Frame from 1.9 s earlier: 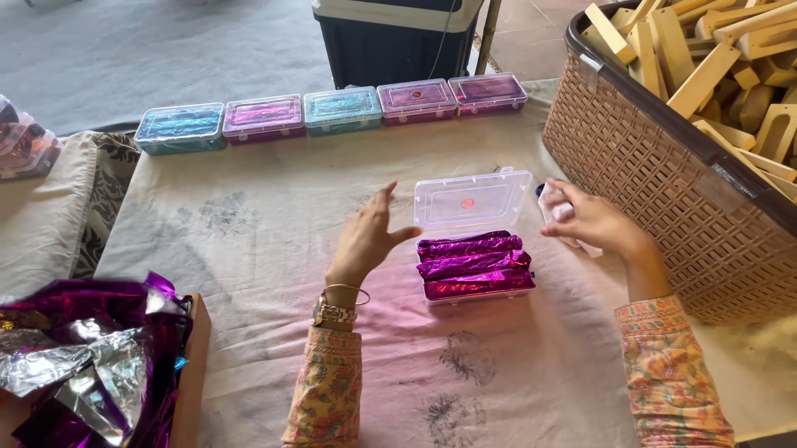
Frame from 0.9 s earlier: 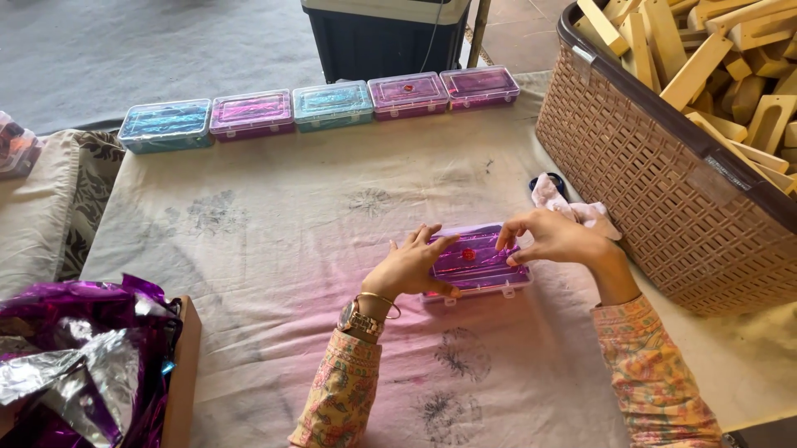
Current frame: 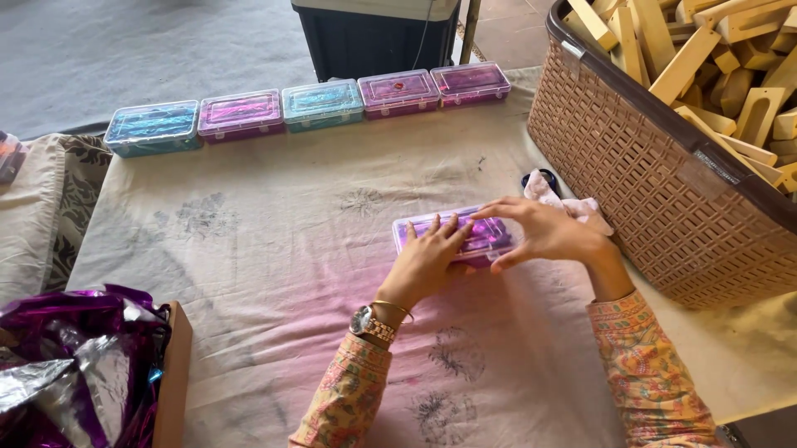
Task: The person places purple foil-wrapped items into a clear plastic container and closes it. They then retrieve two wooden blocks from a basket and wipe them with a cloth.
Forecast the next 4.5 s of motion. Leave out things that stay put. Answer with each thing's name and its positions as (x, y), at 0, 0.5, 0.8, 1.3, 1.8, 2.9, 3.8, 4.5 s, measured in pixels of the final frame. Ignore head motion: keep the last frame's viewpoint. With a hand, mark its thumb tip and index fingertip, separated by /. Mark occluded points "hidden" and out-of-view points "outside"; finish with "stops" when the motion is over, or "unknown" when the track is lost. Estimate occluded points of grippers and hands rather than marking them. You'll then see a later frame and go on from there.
clear plastic container with purple foil items: (453, 239) (447, 223) (450, 222) (447, 218) (450, 223) (448, 214) (452, 220) (443, 213)
left hand: (474, 272)/(469, 220) (421, 256)/(422, 203) (419, 243)/(422, 206) (417, 241)/(420, 200) (419, 248)/(422, 208) (440, 239)/(439, 195) (444, 248)/(437, 192) (412, 239)/(414, 196)
right hand: (492, 266)/(476, 214) (477, 240)/(465, 198) (478, 241)/(467, 195) (478, 235)/(468, 194) (473, 241)/(464, 198) (493, 229)/(479, 187) (469, 244)/(460, 197) (475, 233)/(470, 190)

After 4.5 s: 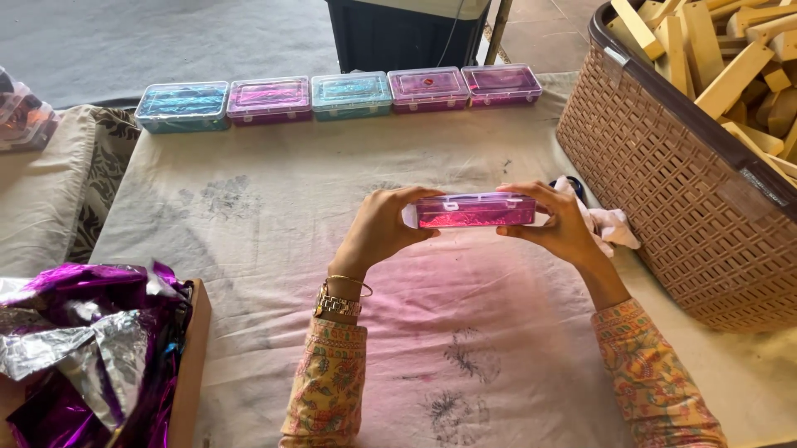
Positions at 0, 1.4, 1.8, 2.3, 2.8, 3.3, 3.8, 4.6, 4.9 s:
clear plastic container with purple foil items: (471, 210) (463, 236) (464, 232) (450, 222) (453, 225) (453, 233) (454, 230) stops
pale pink cloth: (600, 221) (600, 221) (600, 221) (600, 221) (564, 203) (478, 232) (473, 221) (433, 233) (427, 241)
left hand: (438, 234)/(444, 191) (460, 241)/(449, 206) (459, 238)/(450, 203) (452, 266)/(451, 230) (425, 274)/(412, 195) (432, 279)/(418, 200) (431, 281)/(419, 202) (437, 272)/(406, 199) (431, 271)/(406, 199)
right hand: (501, 233)/(500, 189) (493, 236)/(485, 207) (491, 231)/(489, 205) (494, 257)/(487, 228) (568, 215)/(571, 207) (478, 243)/(464, 225) (462, 238)/(457, 206) (430, 251)/(424, 221) (426, 265)/(430, 235)

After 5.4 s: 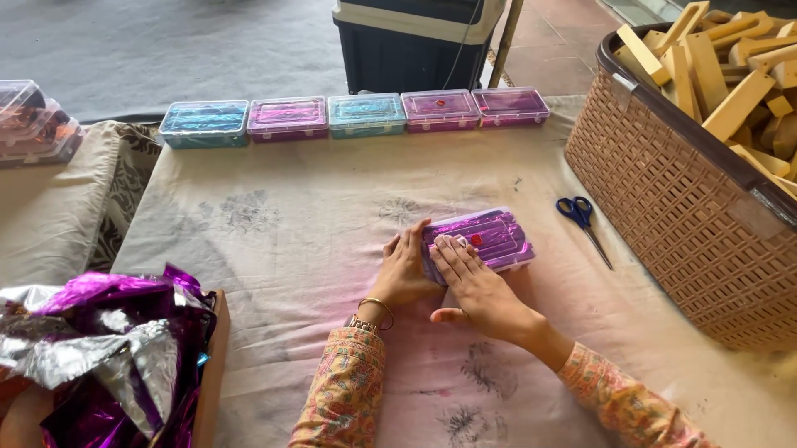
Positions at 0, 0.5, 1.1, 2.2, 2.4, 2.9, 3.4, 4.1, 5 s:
clear plastic container with purple foil items: (477, 244) (477, 245) (474, 245) (476, 245) (458, 234) (499, 128) (513, 100) (520, 91) (533, 86)
pale pink cloth: (455, 246) (452, 243) (491, 220) (547, 262) (575, 256) stops
left hand: (446, 289)/(427, 218) (448, 291)/(426, 217) (451, 293)/(427, 217) (452, 284)/(422, 217) (443, 254)/(408, 209) (453, 255)/(419, 212) (451, 256)/(427, 226) (453, 253)/(431, 225) (461, 252)/(449, 228)
right hand: (447, 300)/(459, 240) (434, 310)/(439, 236) (462, 280)/(463, 218) (518, 234)/(536, 204) (481, 268)/(475, 223) (521, 148)/(524, 122) (531, 105)/(528, 96) (502, 126)/(503, 93) (530, 362)/(503, 334)

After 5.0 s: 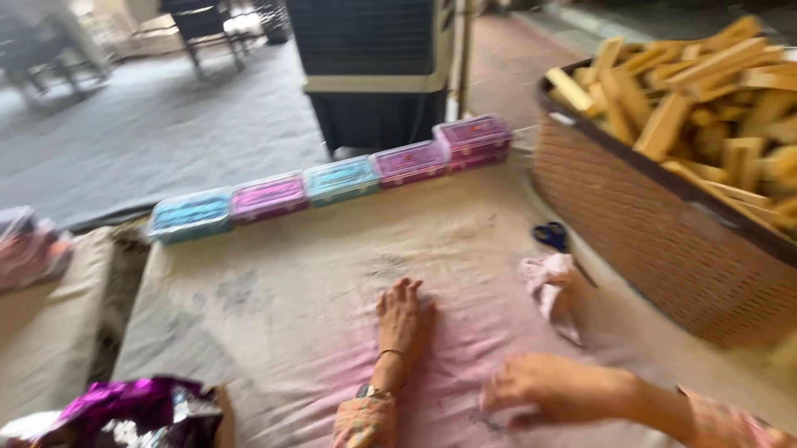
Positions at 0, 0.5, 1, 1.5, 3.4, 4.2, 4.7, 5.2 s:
pale pink cloth: (550, 289) (550, 289) (550, 289) (550, 289) (550, 289) (550, 289) (550, 289) (559, 308)
slotted wooden block: hidden hidden hidden outside (451, 308) stops
slotted wooden block: hidden hidden hidden hidden hidden (441, 287) (454, 302) (422, 322)
left hand: (431, 304)/(416, 281) (437, 305)/(423, 283) (435, 307)/(421, 283) (431, 302)/(418, 281) (373, 279)/(363, 269) (411, 295)/(398, 276) (433, 327)/(421, 304) (404, 334)/(390, 329)
right hand: (508, 423)/(479, 396) outside (788, 179)/(752, 149) outside unknown

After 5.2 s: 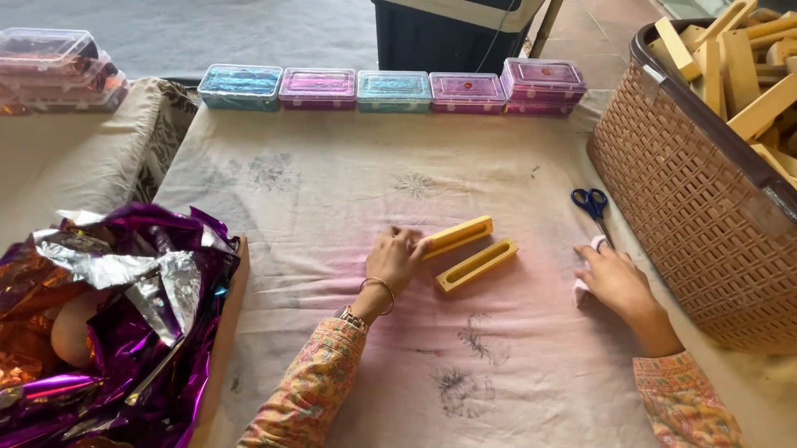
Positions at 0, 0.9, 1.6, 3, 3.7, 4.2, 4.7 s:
pale pink cloth: (589, 269) (508, 266) (508, 247) (512, 241) (465, 257) (470, 251) (482, 248)
slotted wooden block: (477, 266) (481, 269) (486, 265) (491, 261) stops
left hand: (433, 243)/(421, 239) (463, 289)/(457, 240) (465, 291)/(463, 246) (463, 287)/(457, 238) stops
right hand: (577, 269)/(579, 244) (501, 283)/(493, 263) (514, 265)/(507, 252) (511, 265)/(504, 247) (480, 281)/(465, 265) (479, 283)/(473, 270) (487, 275)/(470, 259)

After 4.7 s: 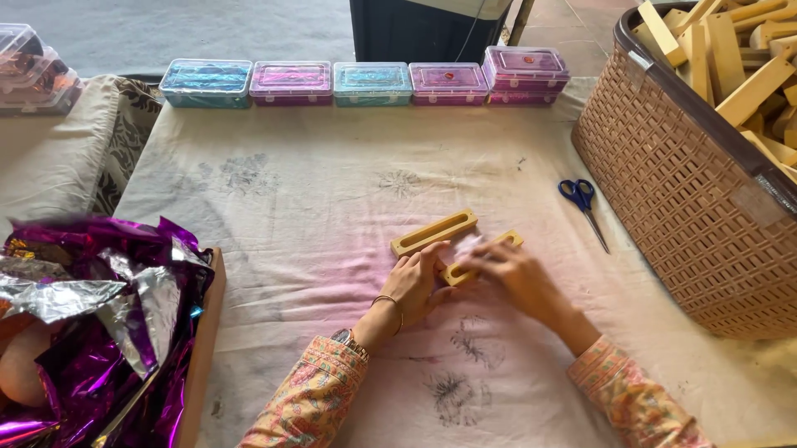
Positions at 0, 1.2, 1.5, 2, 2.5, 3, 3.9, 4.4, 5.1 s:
pale pink cloth: (471, 251) (473, 257) (503, 250) (485, 254) (467, 267) (456, 273) (450, 283) (457, 277) (501, 242)
left hand: (453, 292)/(442, 241) (455, 290)/(445, 241) (454, 291)/(445, 241) (451, 290)/(446, 240) (452, 290)/(445, 240) (447, 291)/(445, 240) (449, 294)/(440, 266) (450, 292)/(441, 267) (442, 279)/(444, 253)
right hand: (477, 278)/(458, 263) (505, 259)/(486, 241) (504, 256)/(504, 236) (496, 267)/(484, 252) (484, 274)/(477, 261) (467, 288)/(458, 272) (470, 291)/(465, 267) (471, 292)/(461, 274) (502, 257)/(499, 242)

